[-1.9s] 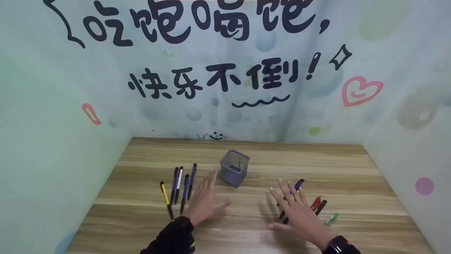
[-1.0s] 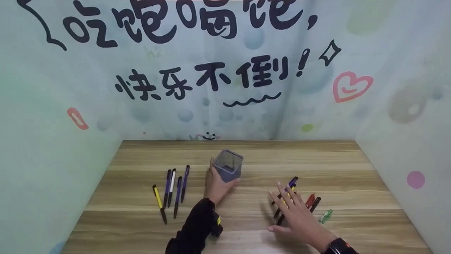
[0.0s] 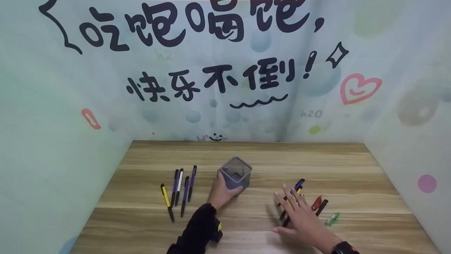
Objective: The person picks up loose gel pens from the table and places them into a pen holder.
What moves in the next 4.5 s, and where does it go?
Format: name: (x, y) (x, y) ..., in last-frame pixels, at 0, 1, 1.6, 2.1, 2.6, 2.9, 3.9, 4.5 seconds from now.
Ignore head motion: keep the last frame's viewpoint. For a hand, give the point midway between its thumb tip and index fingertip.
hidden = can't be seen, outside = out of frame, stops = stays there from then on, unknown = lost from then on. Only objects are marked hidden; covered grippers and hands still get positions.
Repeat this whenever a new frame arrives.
gray mesh pen holder: (235, 174) (245, 202) (247, 210) stops
green pen: (331, 221) (331, 221) (331, 221) (331, 221) (331, 221) (324, 227) (289, 186) (260, 197)
left hand: (229, 171) (243, 196) (243, 204) stops
right hand: (273, 205) (277, 205) (278, 204) (307, 188) (333, 203) (334, 209) (297, 169) (266, 177)

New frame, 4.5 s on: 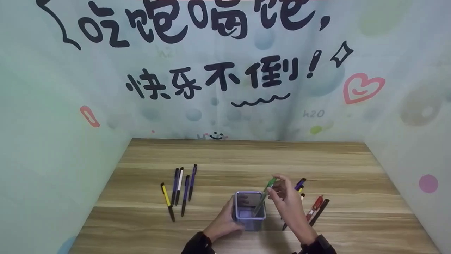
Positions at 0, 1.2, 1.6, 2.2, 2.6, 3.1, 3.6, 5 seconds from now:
black pen: (318, 214) (318, 214) (318, 214) (318, 214) (318, 215) (325, 224) (314, 211) (257, 203)
right hand: (268, 177) (271, 181) (287, 185) (315, 194) (325, 197) (326, 201) (315, 186) (263, 186)

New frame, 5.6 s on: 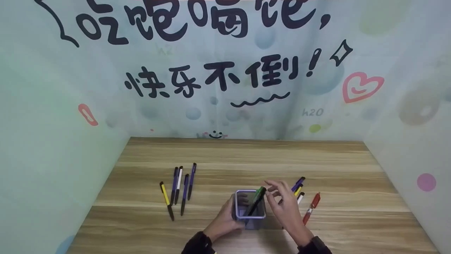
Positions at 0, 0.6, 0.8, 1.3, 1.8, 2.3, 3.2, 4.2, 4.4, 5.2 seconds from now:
red pen: (311, 210) (311, 210) (311, 210) (311, 210) (313, 211) (313, 211) (272, 189) (251, 198) (249, 198) (240, 213)
right hand: (265, 182) (287, 183) (295, 187) (312, 194) (314, 194) (314, 192) (280, 170) (250, 189) (246, 190) (250, 189)

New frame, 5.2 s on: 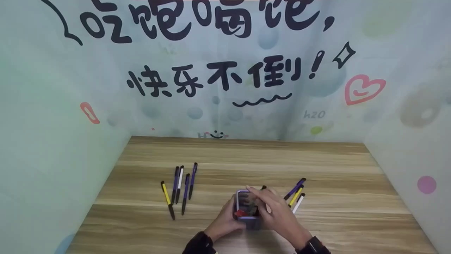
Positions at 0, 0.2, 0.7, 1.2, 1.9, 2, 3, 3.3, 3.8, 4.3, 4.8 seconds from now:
white pen with black grip: (298, 203) (298, 203) (298, 203) (298, 203) (298, 213) (303, 214) (289, 191) (268, 187) (256, 190) (242, 197) (242, 197)
right hand: (252, 189) (255, 189) (269, 184) (289, 185) (300, 197) (301, 197) (290, 174) (273, 170) (255, 173) (251, 176) (257, 176)

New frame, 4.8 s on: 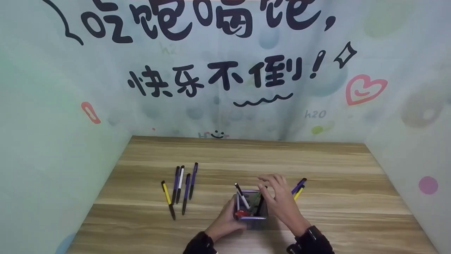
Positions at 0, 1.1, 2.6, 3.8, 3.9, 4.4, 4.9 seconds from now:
yellow pen with black grip: (298, 193) (294, 202) (295, 189) (258, 206) (258, 208) (248, 212) (248, 212)
right hand: (257, 176) (297, 188) (299, 172) (257, 192) (257, 194) (268, 197) (278, 190)

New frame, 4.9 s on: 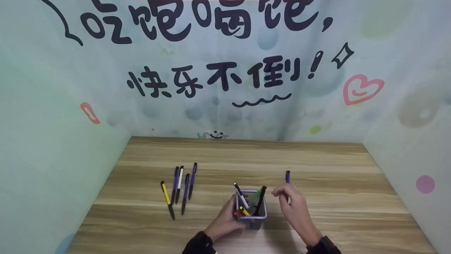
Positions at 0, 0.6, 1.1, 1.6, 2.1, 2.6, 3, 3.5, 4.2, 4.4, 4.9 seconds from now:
purple pen with black grip: (288, 179) (288, 179) (286, 187) (287, 192) (291, 193) (267, 191) (260, 194) (257, 196) (250, 210) stops
right hand: (277, 189) (283, 188) (282, 193) (286, 200) (287, 188) (259, 187) (252, 189) (250, 193) (250, 192) (252, 190) (267, 191)

